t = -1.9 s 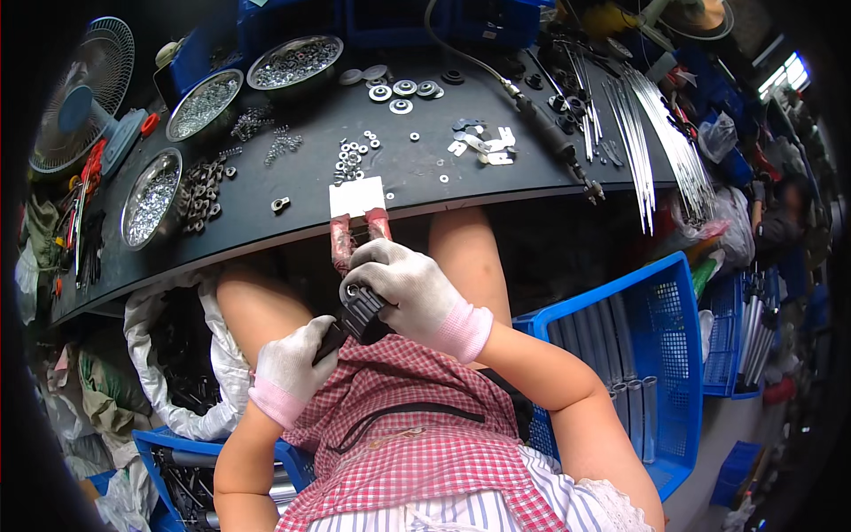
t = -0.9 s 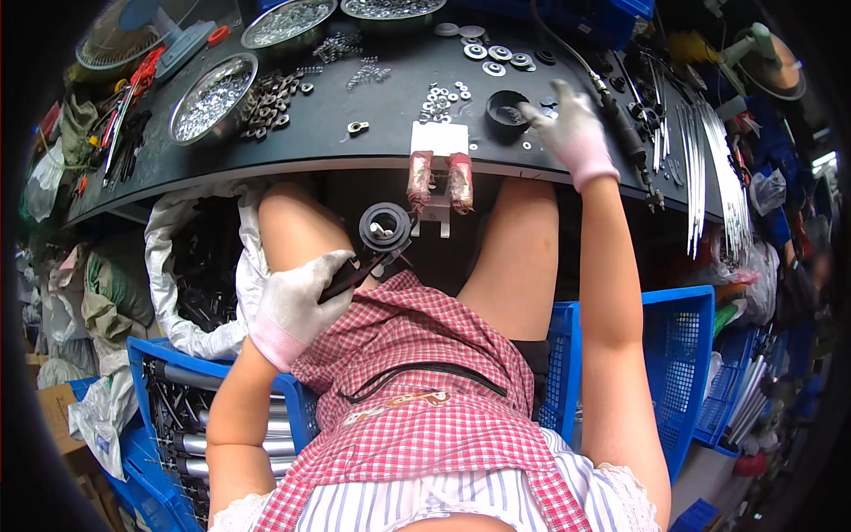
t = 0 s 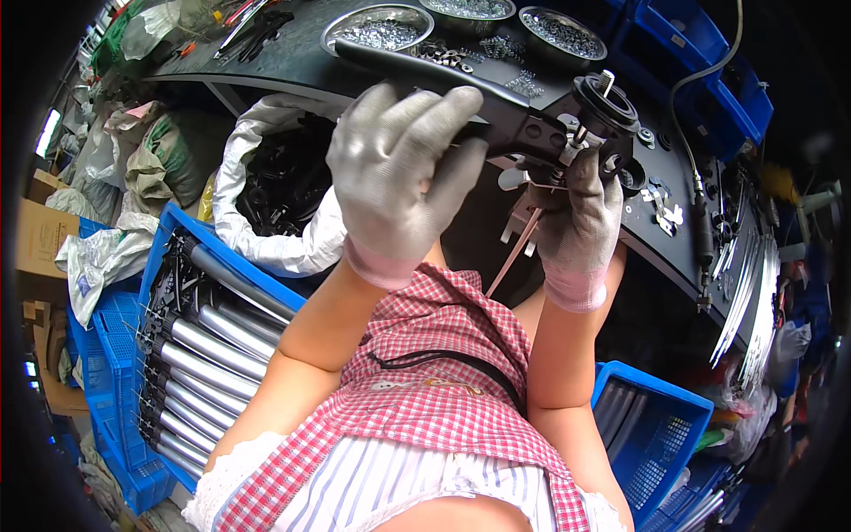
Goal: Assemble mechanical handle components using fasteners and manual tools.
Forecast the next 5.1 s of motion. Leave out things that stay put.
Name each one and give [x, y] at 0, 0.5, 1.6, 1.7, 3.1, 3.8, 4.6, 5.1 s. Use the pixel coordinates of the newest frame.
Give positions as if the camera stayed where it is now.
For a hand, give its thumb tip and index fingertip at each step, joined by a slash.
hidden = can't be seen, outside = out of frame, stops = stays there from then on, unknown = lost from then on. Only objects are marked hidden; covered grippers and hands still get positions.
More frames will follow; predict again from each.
black caulking gun handle with steel rod: [529, 129] [535, 148] [498, 53] [475, 33] [504, 131] [518, 155] [512, 82] [500, 33]
black stepped adapter ring: [605, 104] [596, 127] [555, 19] outside [544, 93] [561, 117] [547, 42] outside
left hand: [476, 143]/[474, 103] [512, 185]/[544, 112] [478, 97]/[483, 23] [462, 68]/outside [495, 183]/[506, 119] [503, 206]/[524, 126] [510, 128]/[525, 66] [494, 86]/[511, 21]
right hand: [580, 146]/[557, 132] [560, 170]/[567, 148] [534, 162]/[525, 127] [521, 169]/[514, 128] [537, 138]/[528, 127] [544, 155]/[547, 136] [544, 141]/[521, 132] [550, 76]/[518, 98]

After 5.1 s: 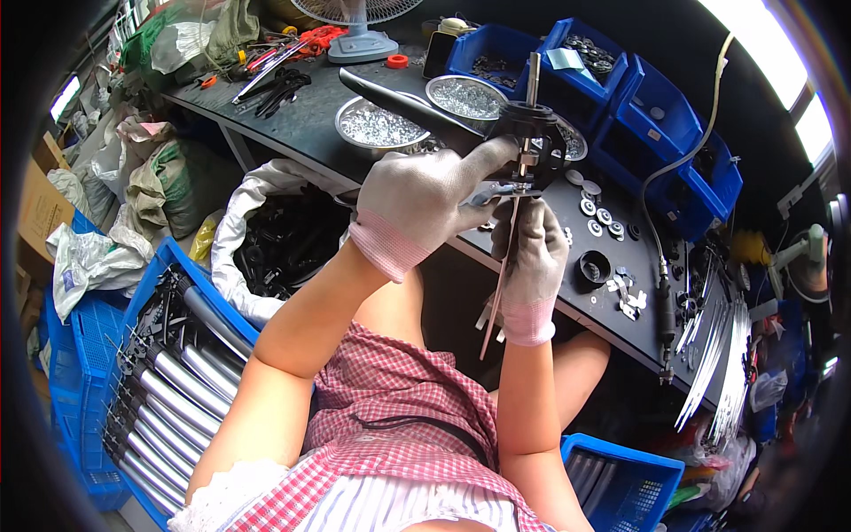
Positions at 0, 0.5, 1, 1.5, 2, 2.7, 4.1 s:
black caulking gun handle with steel rod: [495, 153] [498, 151] [527, 177] [535, 204] [536, 211] [552, 200] [517, 350]
black ribbed collar cap: [592, 269] [592, 269] [592, 269] [592, 269] [592, 269] [592, 269] [661, 255]
black stepped adapter ring: [528, 114] [534, 118] [565, 141] [571, 170] [570, 177] [594, 178] hidden
left hand: [484, 200]/[506, 146] [490, 209]/[517, 150] [509, 224]/[552, 167] [504, 254]/[553, 192] [510, 259]/[551, 196] [485, 285]/[560, 228] [538, 318]/[532, 311]
right hand: [532, 194]/[503, 210] [533, 193]/[500, 206] [551, 213]/[515, 219] [556, 229]/[541, 205] [547, 239]/[544, 215] [575, 239]/[541, 257] [667, 270]/[667, 263]

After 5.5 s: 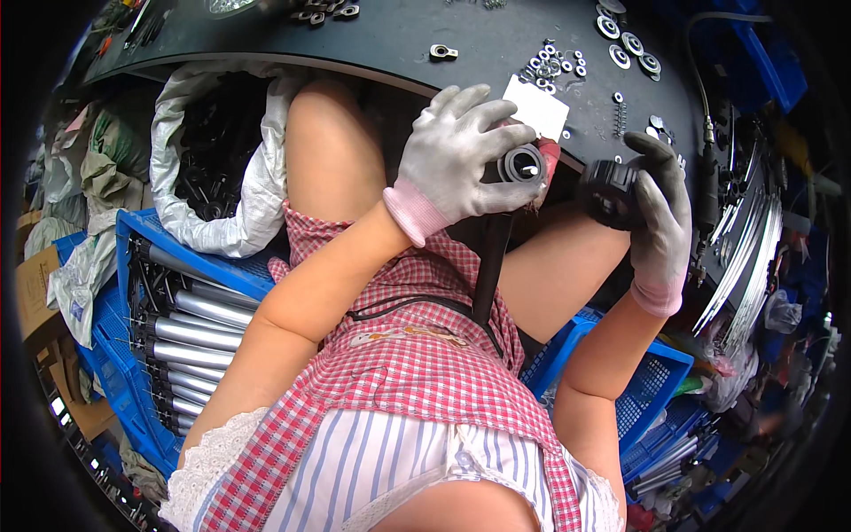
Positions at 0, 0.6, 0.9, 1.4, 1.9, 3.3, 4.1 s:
black caulking gun handle with steel rod: [501, 219] [508, 209] [508, 209] [508, 209] [489, 228] [478, 233] [479, 230]
black ribbed collar cap: [613, 194] [621, 170] [609, 182] [534, 153] [526, 170] [527, 178] [493, 160]
black stepped adapter ring: [523, 165] [520, 107] [516, 81] [513, 69] stops
small steel coil spring: [618, 120] [618, 120] [618, 120] [618, 120] [618, 120] [524, 165] hidden
left hand: [526, 191]/[533, 131] [544, 124]/[531, 87] [537, 114]/[510, 55] [539, 185]/[529, 73] [529, 227]/[539, 128] [551, 228]/[552, 135] [505, 208]/[511, 123]
right hand: [628, 169]/[617, 141] [635, 212]/[648, 175] [609, 224]/[626, 196] [530, 201]/[516, 177] [455, 303]/[464, 293] [536, 189]/[545, 162] [510, 172]/[518, 160]

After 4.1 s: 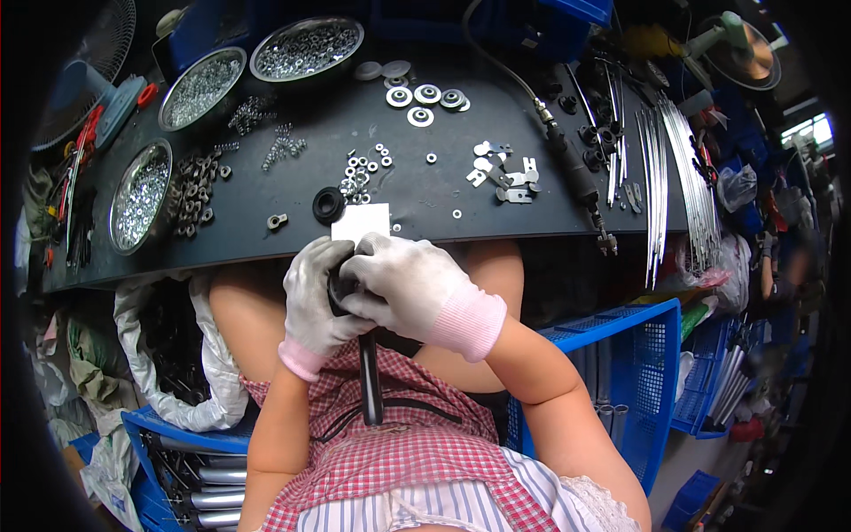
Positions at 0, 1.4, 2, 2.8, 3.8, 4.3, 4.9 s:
black caulking gun handle with steel rod: [367, 343] [363, 346] [355, 352] [324, 354] [349, 358] [340, 357] [392, 317]
black ribbed collar cap: [346, 287] [348, 288] [341, 296] [306, 308] [331, 298] [341, 293] [394, 260]
black four-hole retaining disc: hidden [341, 275] [314, 307] [302, 304] [330, 297] [343, 294] [395, 261]
left hand: [380, 314]/[345, 249] [412, 305]/[363, 231] [408, 295]/[363, 238] [406, 294]/[355, 238] [392, 288]/[350, 230] [374, 299]/[323, 236] [384, 293]/[384, 286]
right hand: [355, 293]/[361, 277] [414, 256]/[384, 239] [404, 288]/[375, 280] [410, 298]/[374, 291] [362, 341]/[325, 326] [419, 445]/[404, 425] [368, 322]/[369, 319]

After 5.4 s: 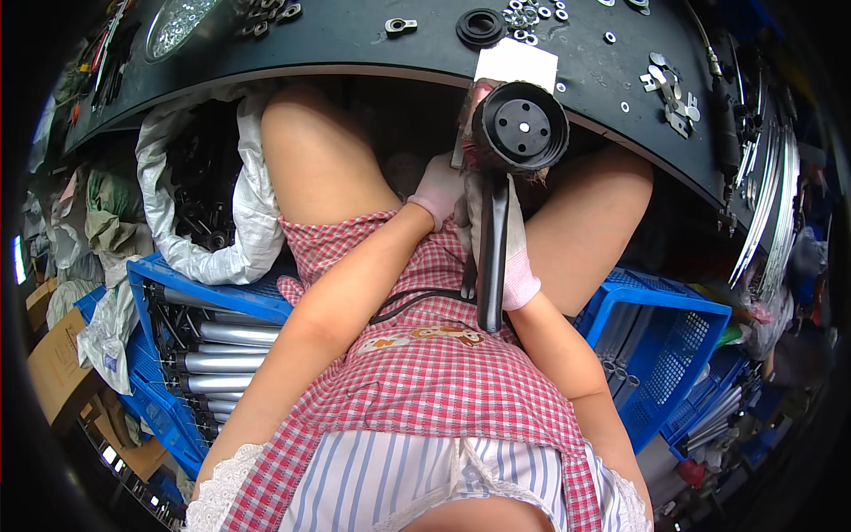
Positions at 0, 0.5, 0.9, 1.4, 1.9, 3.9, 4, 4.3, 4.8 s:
black caulking gun handle with steel rod: [499, 190] [488, 188] [494, 193] [496, 217] [505, 231] [494, 212] [492, 210] [494, 211] [490, 202]
black ribbed collar cap: [521, 126] [500, 127] [504, 135] [526, 136] [537, 146] [526, 126] [526, 124] [528, 129] [508, 126]
black four-hole retaining disc: [523, 128] [499, 130] [503, 140] [520, 138] [532, 148] [521, 127] [521, 126] [523, 131] [507, 127]
black pneumatic driver with hose: [726, 136] [726, 136] [719, 116] [793, 226] [699, 161] [696, 26] [704, 24] [749, 33] [813, 145]
left hand: [480, 168]/[479, 160] [476, 177]/[479, 166] [437, 179]/[387, 86] [555, 184]/[525, 91] [550, 203]/[540, 90] [555, 175]/[522, 82] [556, 176]/[522, 82] [553, 177]/[520, 86] [531, 176]/[494, 83]
right hand: [455, 199]/[468, 180] [454, 195]/[465, 164] [710, 131]/[738, 132] [829, 261]/[820, 193] [771, 177]/[756, 142] [626, 8]/outside [621, 18]/outside [576, 22]/outside [788, 105]/[793, 110]

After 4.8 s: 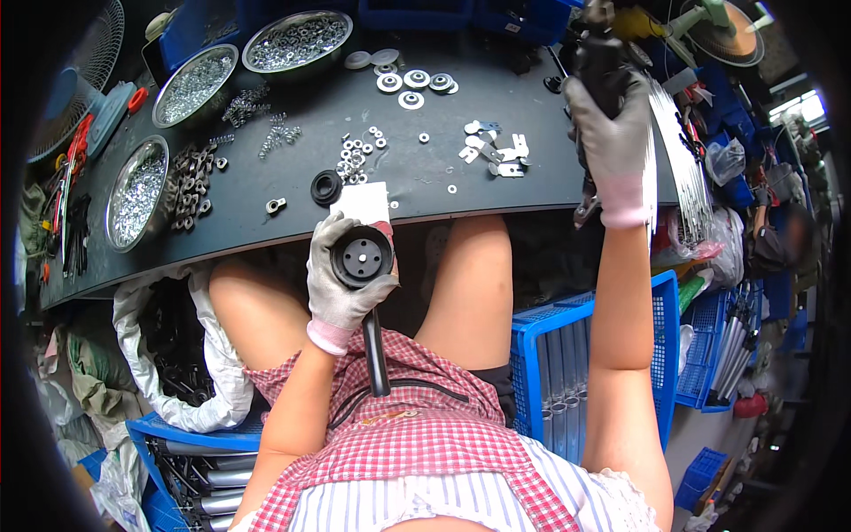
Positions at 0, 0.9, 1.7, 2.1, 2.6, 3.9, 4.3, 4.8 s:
black caulking gun handle with steel rod: [368, 314] [408, 295] [384, 302] [372, 335] [390, 332] [390, 326] [387, 326] [382, 325]
black ribbed collar cap: [362, 257] [399, 245] [389, 256] [405, 264] [407, 238] [409, 236] [404, 235] [408, 246]
black four-hole retaining disc: [362, 258] [398, 246] [387, 258] hidden hidden hidden hidden hidden
black pneumatic driver with hose: [598, 100] [529, 135] stops
left hand: [398, 282]/[349, 226] [392, 282]/[396, 276] [350, 290]/[344, 280] [386, 259]/[387, 240] [386, 256]/[380, 242] [387, 256]/[381, 244] [386, 254]/[379, 243] [381, 253]/[375, 241]
right hand: [569, 87]/[585, 83] [368, 303]/[371, 311] [407, 310]/[412, 294] [367, 170]/[383, 163] [388, 249]/[379, 236] [390, 252]/[373, 230] [388, 252]/[373, 231] [379, 250]/[367, 231]

